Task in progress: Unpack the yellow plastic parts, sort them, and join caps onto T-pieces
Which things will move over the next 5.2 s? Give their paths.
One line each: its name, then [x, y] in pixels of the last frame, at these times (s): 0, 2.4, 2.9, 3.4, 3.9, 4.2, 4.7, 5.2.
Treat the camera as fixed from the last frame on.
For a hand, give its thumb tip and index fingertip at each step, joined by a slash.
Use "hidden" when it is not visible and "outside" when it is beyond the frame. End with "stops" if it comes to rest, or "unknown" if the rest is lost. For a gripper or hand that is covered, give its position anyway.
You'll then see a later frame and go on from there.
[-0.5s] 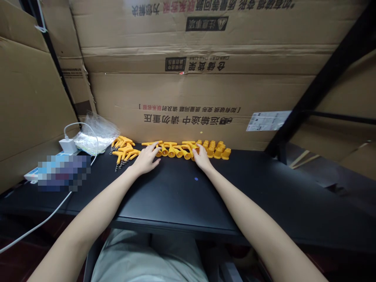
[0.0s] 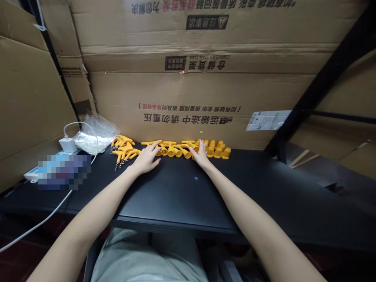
yellow plastic cap: [226, 154] [226, 151] [232, 149] [214, 136] [164, 148] [153, 157] [161, 151] [167, 148]
yellow T-piece with metal screw: [125, 149] [121, 149] [122, 148] [127, 145] [134, 141] [134, 142] [136, 139] [153, 147]
left hand: [159, 159]/[162, 149] [131, 152]/[132, 151] [128, 154]/[132, 149] unknown
right hand: [188, 147]/[197, 139] [221, 156]/[221, 153] [224, 153]/[224, 147] [209, 139]/[212, 132] [165, 152]/[160, 146] [155, 159]/[150, 154] [160, 154]/[157, 147] [169, 152]/[165, 144]

